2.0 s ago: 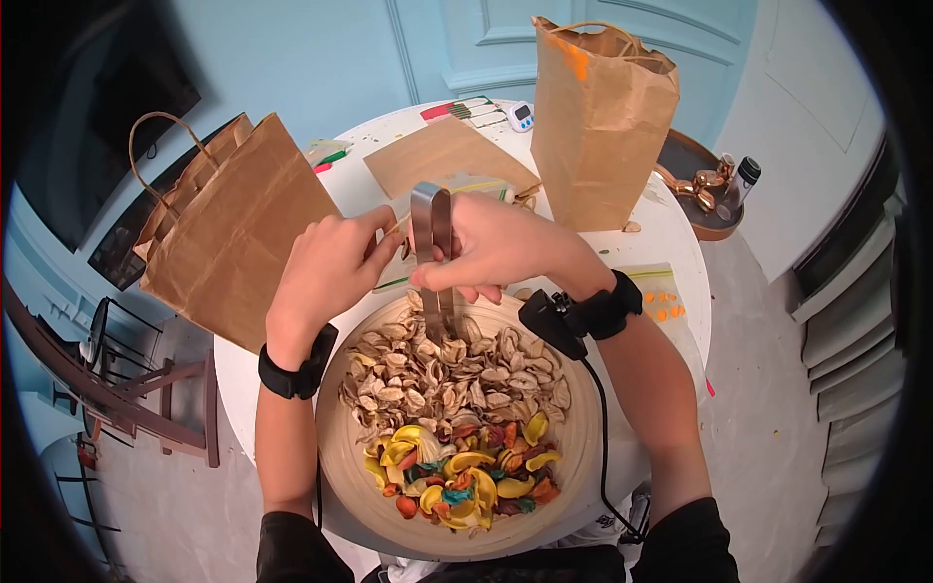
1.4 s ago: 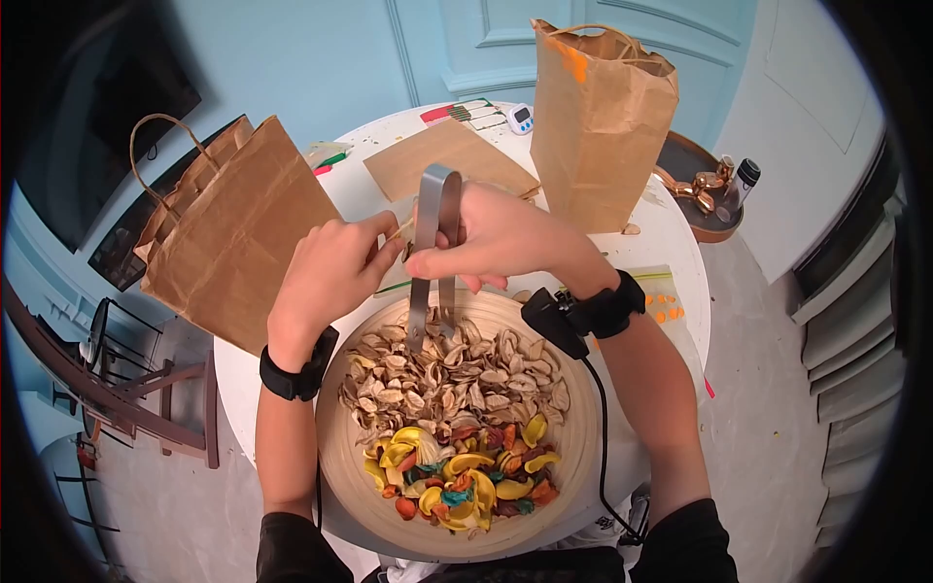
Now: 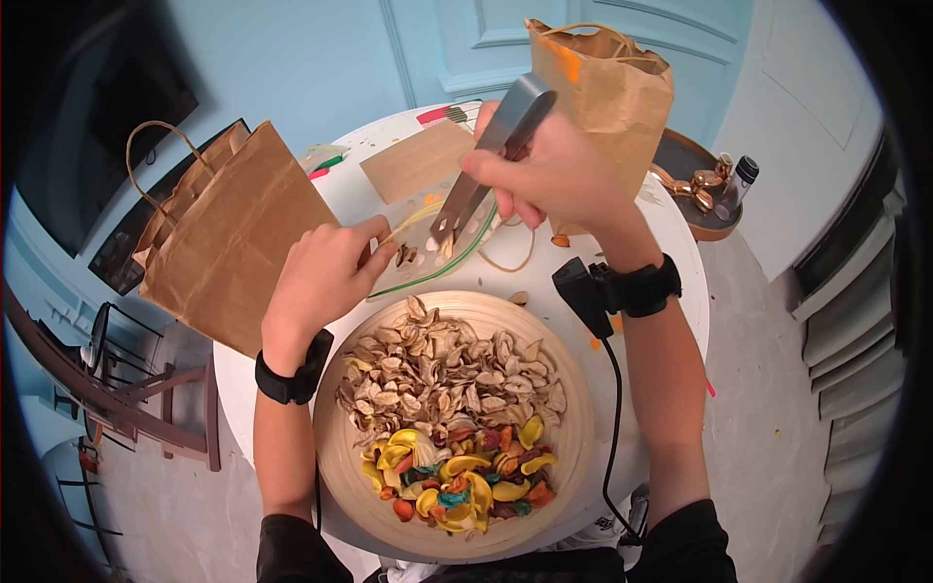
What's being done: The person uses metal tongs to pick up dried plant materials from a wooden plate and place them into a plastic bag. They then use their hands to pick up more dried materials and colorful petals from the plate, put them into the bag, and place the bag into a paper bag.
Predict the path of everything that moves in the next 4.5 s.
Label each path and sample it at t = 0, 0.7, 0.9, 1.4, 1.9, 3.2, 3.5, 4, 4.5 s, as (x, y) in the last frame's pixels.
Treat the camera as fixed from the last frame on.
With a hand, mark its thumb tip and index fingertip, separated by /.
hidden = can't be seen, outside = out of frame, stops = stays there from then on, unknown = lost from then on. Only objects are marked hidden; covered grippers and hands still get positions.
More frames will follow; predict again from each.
metal tongs: (490, 160) (429, 236) (420, 239) (411, 253) (411, 259) (439, 246) (422, 263) (425, 269) (483, 200)
clear zip bag with green seal: (433, 239) (399, 257) (394, 255) (445, 206) (447, 205) (415, 225) (431, 215) (439, 208) (421, 230)
left hand: (388, 246)/(374, 249) (387, 244)/(377, 245) (385, 242)/(376, 245) (384, 246)/(381, 245) (383, 251)/(385, 243) (381, 224)/(364, 231) stops
right hand: (460, 170)/(484, 170) (406, 271)/(450, 245) (399, 269)/(435, 247) (392, 285)/(415, 265) (397, 293)/(411, 279) (420, 282)/(457, 254) (404, 294)/(441, 269) (411, 297)/(426, 278) (457, 203)/(480, 191)

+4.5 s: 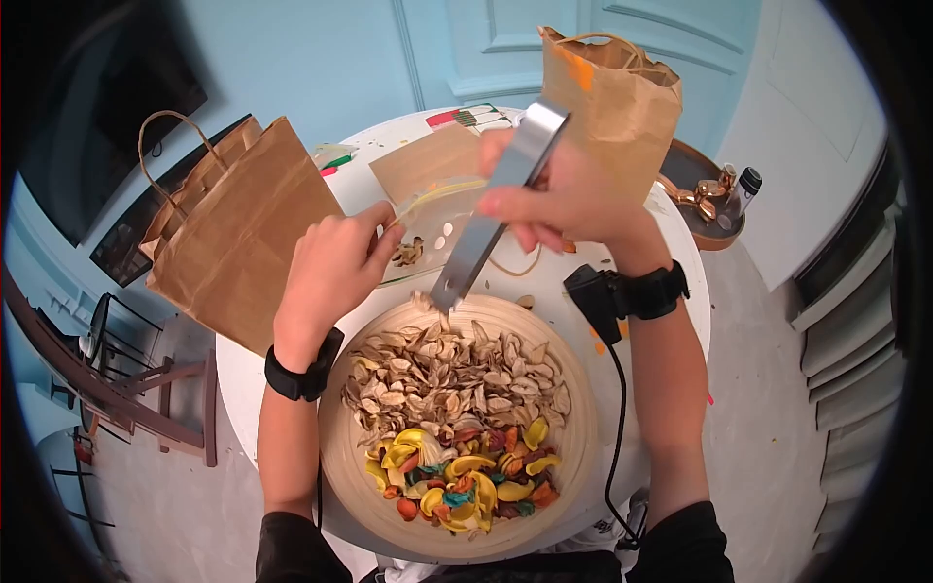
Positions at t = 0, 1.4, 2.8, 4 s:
metal tongs: (500, 204) (435, 265) (430, 274) (515, 178)
clear zip bag with green seal: (433, 232) (452, 211) (456, 209) (437, 229)
right hand: (475, 206)/(497, 196) (416, 293)/(445, 271) (420, 314)/(443, 283) (493, 174)/(509, 163)

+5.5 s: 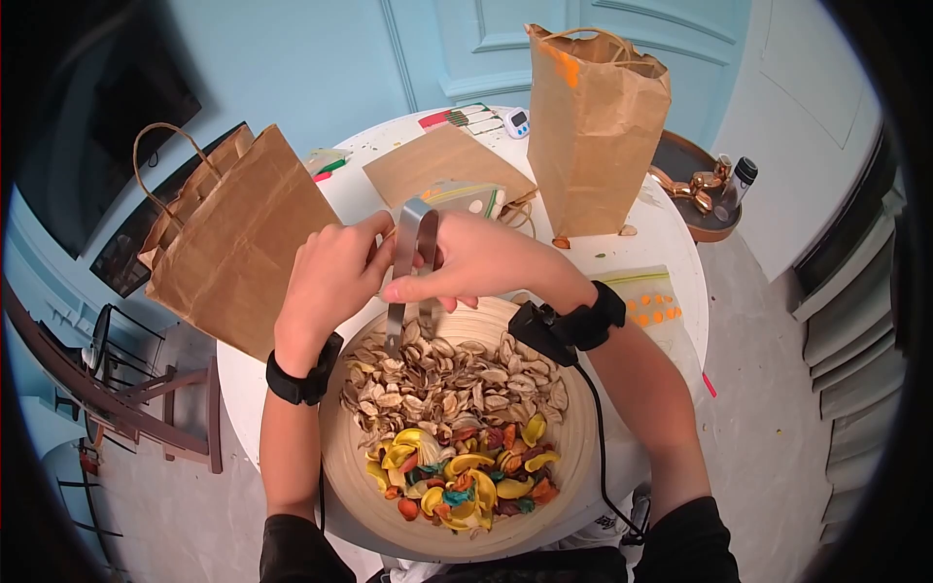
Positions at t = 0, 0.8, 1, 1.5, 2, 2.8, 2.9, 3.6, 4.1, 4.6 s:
metal tongs: (410, 267) (393, 295) (395, 292) (441, 241) (496, 165) (459, 174) (458, 186) (459, 188) (404, 277) (402, 303)
clear zip bag with green seal: (445, 208) (441, 221) (441, 221) (407, 246) (426, 236) (408, 226) (407, 233) (413, 234) (427, 217) (434, 224)
beige dried pod: hidden hidden hidden (403, 347) (425, 247) hidden hidden hidden hidden hidden
left hand: (387, 242)/(383, 242) (390, 264)/(381, 236) (388, 265)/(381, 238) (391, 241)/(381, 244) (393, 239)/(379, 243) (363, 207)/(351, 207) (364, 210)/(352, 208) (370, 211)/(360, 216) (377, 214)/(367, 221) (381, 219)/(367, 223)
right hand: (385, 298)/(415, 288) (385, 339)/(395, 308) (383, 333)/(394, 307) (417, 266)/(433, 245) (464, 180)/(495, 165) (419, 199)/(471, 191) (422, 215)/(475, 205) (399, 205)/(456, 214) (391, 338)/(452, 298) (386, 366)/(441, 321)

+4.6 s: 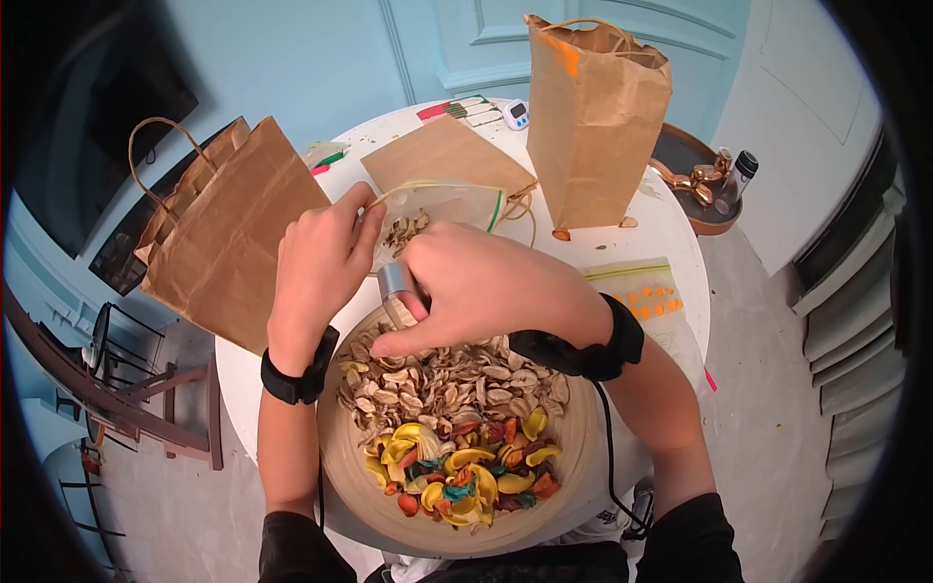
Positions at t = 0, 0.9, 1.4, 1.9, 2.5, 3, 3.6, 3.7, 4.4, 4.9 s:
metal tongs: (399, 296) (407, 310) (413, 312) (421, 288) (499, 171) (486, 197) (396, 275) (395, 279) (388, 286) (401, 288)
left hand: (378, 211)/(363, 214) (382, 213)/(367, 218) (383, 215)/(370, 218) (383, 215)/(373, 221) (384, 216)/(374, 221) (383, 217)/(377, 219) (366, 237)/(375, 222) (375, 228)/(373, 224) (388, 217)/(372, 226) (389, 219)/(374, 226)
right hand: (383, 360)/(439, 314) (453, 369)/(458, 337) (440, 365)/(437, 334) (441, 352)/(453, 318) (465, 225)/(477, 181) (436, 267)/(460, 203) (394, 322)/(441, 278) (392, 325)/(441, 283) (393, 338)/(443, 299) (405, 347)/(457, 306)

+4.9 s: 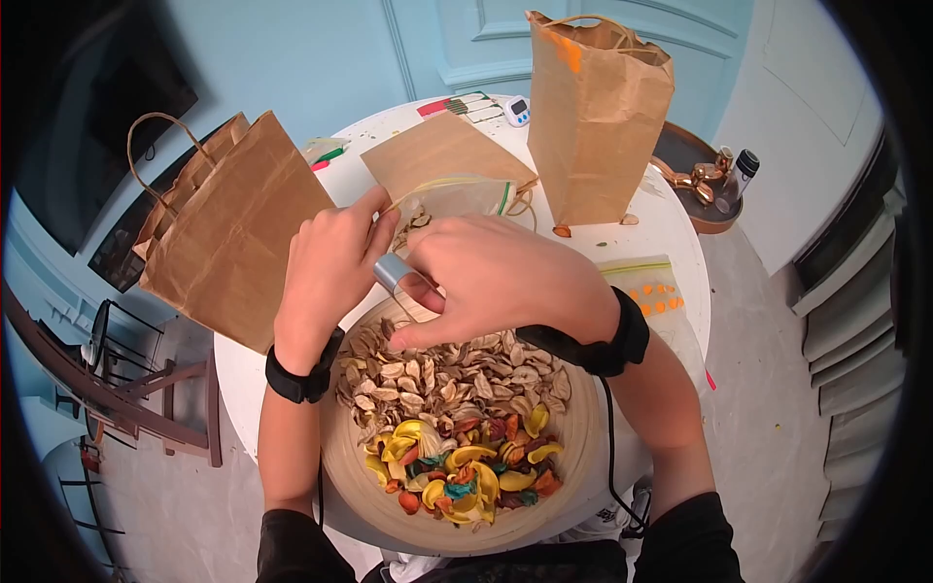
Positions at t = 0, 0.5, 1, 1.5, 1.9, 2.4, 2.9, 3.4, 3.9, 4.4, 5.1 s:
metal tongs: (402, 284) (425, 300) (406, 311) (410, 292) (450, 271) (525, 159) (412, 269) (379, 315) (363, 332) (380, 295) (383, 269)
clear zip bag with green seal: (448, 206) (446, 213) (444, 215) (446, 211) (441, 209) (440, 226) (450, 208) (441, 221) (443, 227) (441, 221) (448, 210)
right hand: (406, 343)/(458, 302) (428, 341)/(448, 300) (441, 353)/(447, 314) (435, 347)/(441, 313) (451, 322)/(444, 291) (487, 200)/(512, 172) (405, 328)/(438, 294) (369, 380)/(388, 338) (368, 383)/(387, 356) (388, 353)/(387, 328) (375, 339)/(402, 310)

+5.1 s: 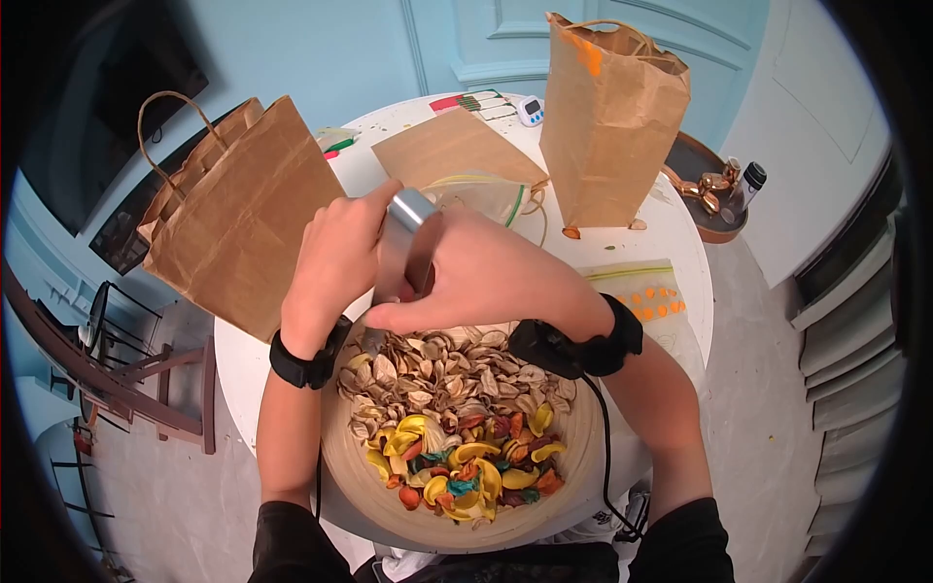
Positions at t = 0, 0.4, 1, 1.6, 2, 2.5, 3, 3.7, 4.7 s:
metal tongs: (399, 259) (364, 307) (360, 311) (376, 285) (506, 177) (510, 144) (515, 176) (561, 345) (493, 325)
clear zip bag with green seal: (464, 204) (457, 219) (457, 221) (456, 217) (436, 221) (445, 223) (444, 217) (446, 218) (450, 224)
beige dried pod: hidden hidden hidden hidden (437, 294) (459, 227) hidden hidden hidden
right hand: (388, 331)/(416, 302) (349, 371)/(408, 340) (364, 354)/(398, 339) (378, 339)/(391, 319) (457, 220)/(475, 210) (474, 175)/(494, 177) (465, 232)/(527, 222) (532, 359)/(556, 361) (464, 344)/(483, 326)

